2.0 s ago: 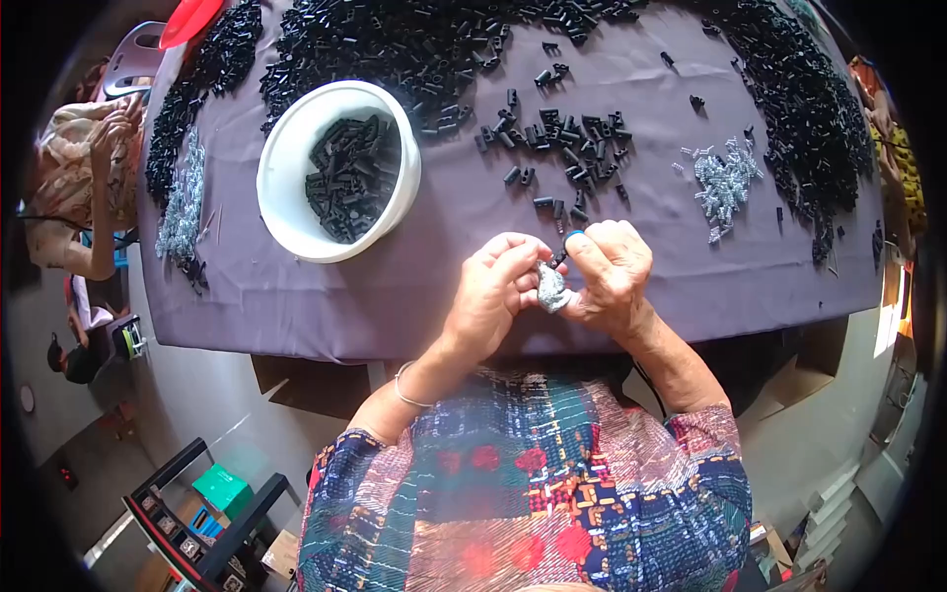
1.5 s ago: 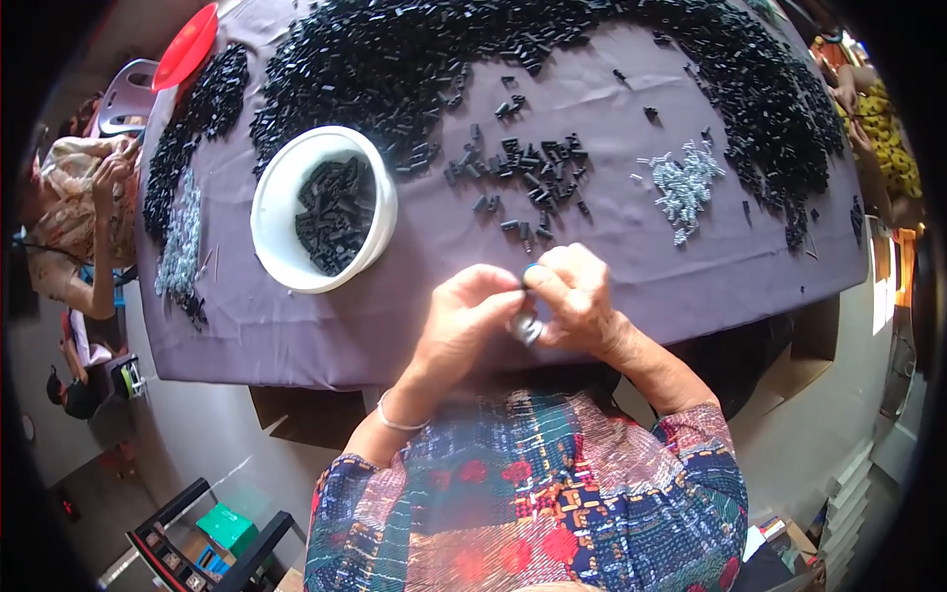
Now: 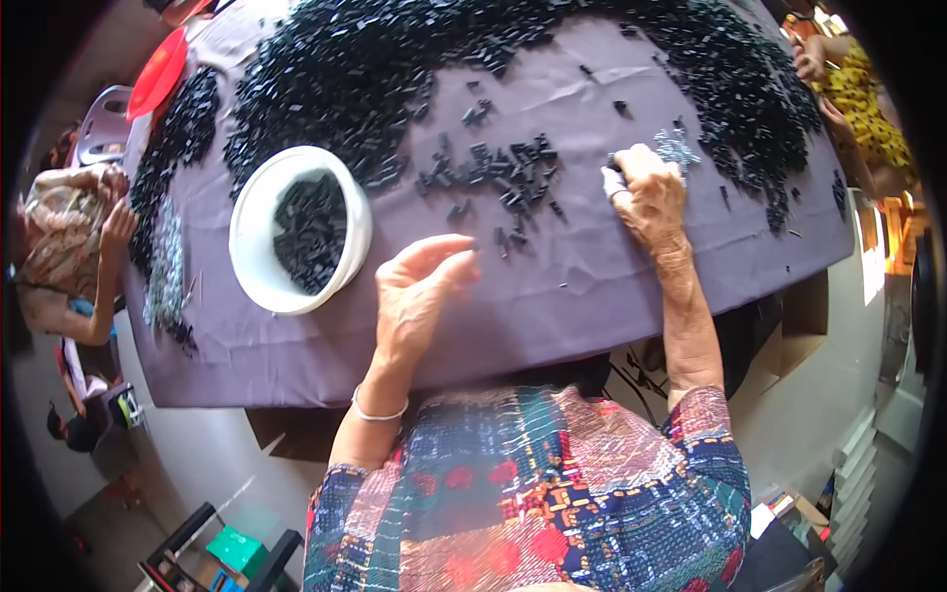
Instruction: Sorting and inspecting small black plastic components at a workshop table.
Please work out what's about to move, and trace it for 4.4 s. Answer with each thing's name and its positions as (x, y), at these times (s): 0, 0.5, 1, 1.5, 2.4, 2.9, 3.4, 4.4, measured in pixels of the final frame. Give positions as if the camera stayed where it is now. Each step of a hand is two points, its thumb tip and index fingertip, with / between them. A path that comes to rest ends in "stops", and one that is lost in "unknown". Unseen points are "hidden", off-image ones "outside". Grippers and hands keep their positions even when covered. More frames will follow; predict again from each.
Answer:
small black plastic component: (479, 246) (489, 274) (481, 258) (479, 259) (498, 287) (511, 336) (510, 320) (504, 301)
left hand: (467, 256)/(468, 242) (484, 285)/(483, 269) (481, 276)/(475, 250) (474, 268)/(469, 251) (498, 301)/(489, 281) (517, 351)/(510, 321) (502, 330)/(509, 324) (493, 308)/(500, 298)
right hand: (606, 174)/(617, 171) (532, 280)/(528, 256) (544, 278)/(537, 255) unknown

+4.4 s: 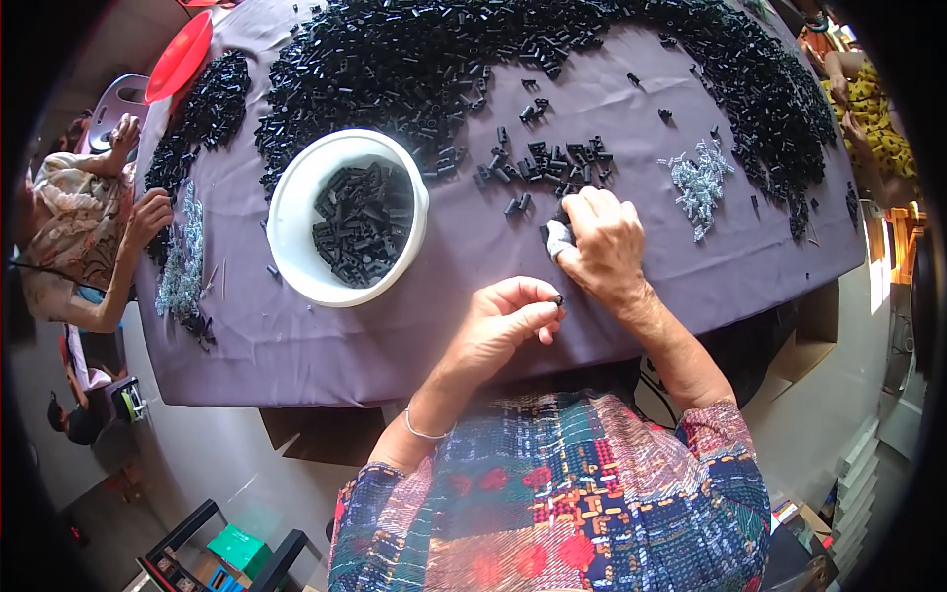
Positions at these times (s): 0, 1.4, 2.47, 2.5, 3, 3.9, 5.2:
small black plastic component: (558, 300) (554, 289) (544, 286) (544, 287) (536, 287) (534, 262) (546, 282)
left hand: (547, 307)/(552, 297) (547, 298)/(549, 285) (539, 298)/(536, 284) (539, 297)/(535, 283) (531, 296)/(532, 286) (521, 273)/(527, 260) (529, 282)/(539, 282)
right hand: (557, 227)/(570, 218) (593, 299)/(581, 279) (579, 299)/(560, 281) (579, 298)/(560, 281) (575, 299)/(555, 274) (542, 295)/(548, 244) (550, 293)/(561, 287)

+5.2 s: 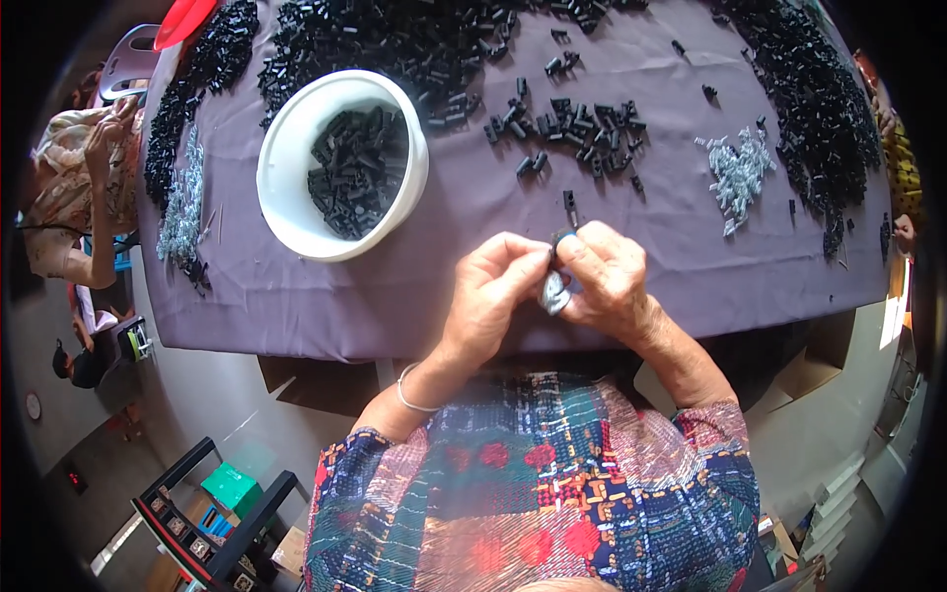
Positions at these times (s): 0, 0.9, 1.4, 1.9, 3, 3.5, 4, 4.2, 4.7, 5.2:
small black plastic component: (555, 258) (356, 165) hidden hidden hidden hidden hidden hidden hidden hidden
small black plastic component: (568, 200) (568, 200) (568, 200) (568, 200) (545, 227) (557, 256) (565, 266) (563, 278) (559, 271) (562, 266)
small black plastic cap: hidden (584, 254) (580, 247) (607, 229) hidden hidden hidden hidden (619, 246) (619, 246)
left hand: (536, 255)/(547, 257) (355, 180)/(343, 164) (527, 239)/(526, 224) (532, 207)/(527, 195) (536, 233)/(535, 218) (550, 267)/(550, 244) (556, 276)/(551, 238) (553, 286)/(553, 259) (547, 277)/(547, 262) (549, 269)/(549, 255)
right hand: (558, 271)/(571, 266) (613, 229)/(616, 211) (585, 258)/(593, 244) (598, 246)/(610, 226) (611, 261)/(606, 234) (596, 278)/(593, 251) (587, 285)/(585, 264) (577, 305)/(579, 274) (646, 187)/(651, 166) (624, 195)/(631, 175)

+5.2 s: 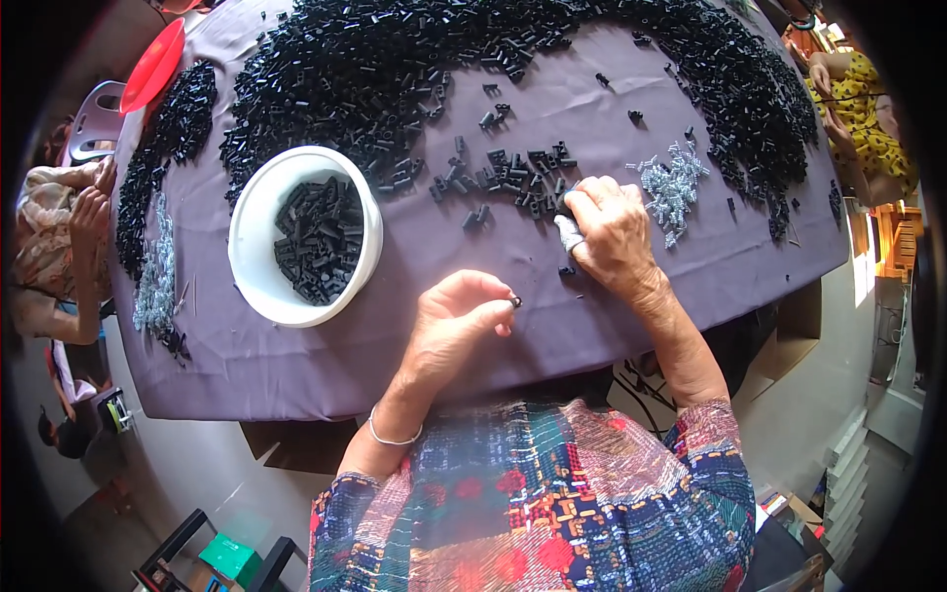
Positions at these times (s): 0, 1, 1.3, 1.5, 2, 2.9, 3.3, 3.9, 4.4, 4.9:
left hand: (504, 306)/(502, 293) (507, 309)/(500, 289) (509, 308)/(503, 291) (510, 306)/(504, 289) (504, 299)/(497, 284) (497, 289)/(497, 280) (501, 279)/(514, 279) (506, 282)/(516, 285) (490, 279)/(506, 286) (497, 293)/(507, 296)
right hand: (567, 225)/(570, 205) (555, 312)/(541, 287) (555, 314)/(539, 292) (553, 313)/(536, 293) (539, 306)/(522, 287) (519, 314)/(523, 268) (520, 317)/(526, 272) (511, 317)/(522, 274) (512, 309)/(524, 279) (513, 306)/(518, 287)

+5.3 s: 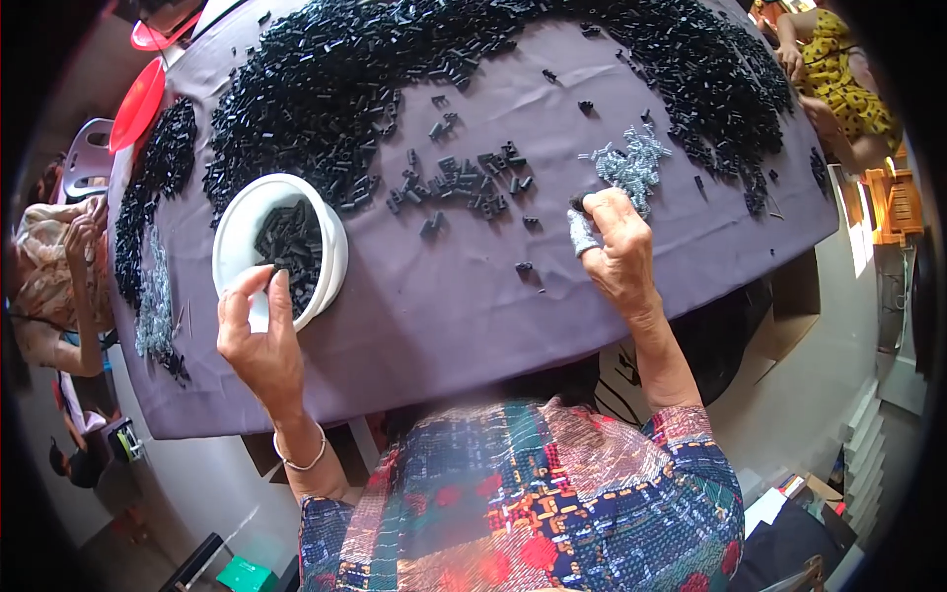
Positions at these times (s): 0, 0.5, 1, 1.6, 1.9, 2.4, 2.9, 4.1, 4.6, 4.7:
small black plastic component: (524, 269) (524, 269) (508, 269) (471, 282) (476, 291) (479, 297) (484, 310) (480, 291) stops
left hand: (277, 278)/(264, 272) (490, 296)/(489, 271) (499, 281)/(497, 267) (468, 295)/(461, 279) (477, 306)/(469, 287) (481, 308)/(471, 290) (480, 320)/(479, 307) (471, 295)/(482, 294) stops
right hand: (581, 224)/(581, 204) (594, 194)/(602, 185) (591, 211)/(592, 196) (569, 217)/(581, 210) (512, 295)/(510, 273) (517, 308)/(500, 284) (500, 327)/(493, 303) (513, 268)/(510, 253) (504, 293)/(499, 270) (502, 292)/(499, 271)

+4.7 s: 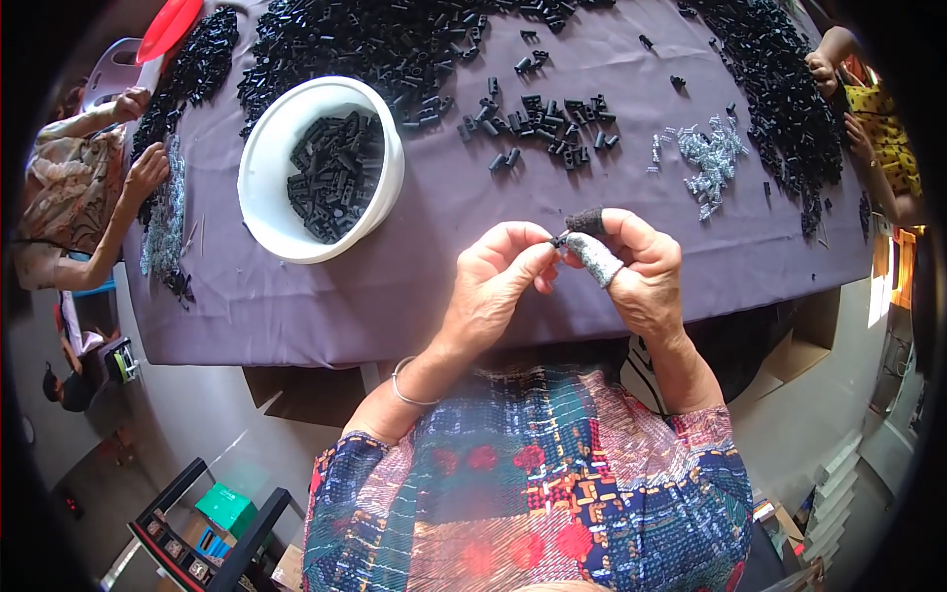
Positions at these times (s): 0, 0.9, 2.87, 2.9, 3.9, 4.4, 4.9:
small black plastic component: (558, 240) (553, 241) (553, 237) (552, 238) (551, 253) (552, 266) hidden
left hand: (545, 248)/(550, 242) (546, 248)/(547, 237) (545, 239)/(551, 239) (544, 240)/(550, 240) (526, 237)/(543, 245) (533, 249)/(546, 257) (359, 183)/(342, 172)
right hand: (573, 249)/(574, 225) (570, 251)/(575, 238) (549, 275)/(565, 229) (549, 274)/(565, 227) (551, 268)/(566, 243) (543, 274)/(560, 255) (572, 182)/(564, 160)

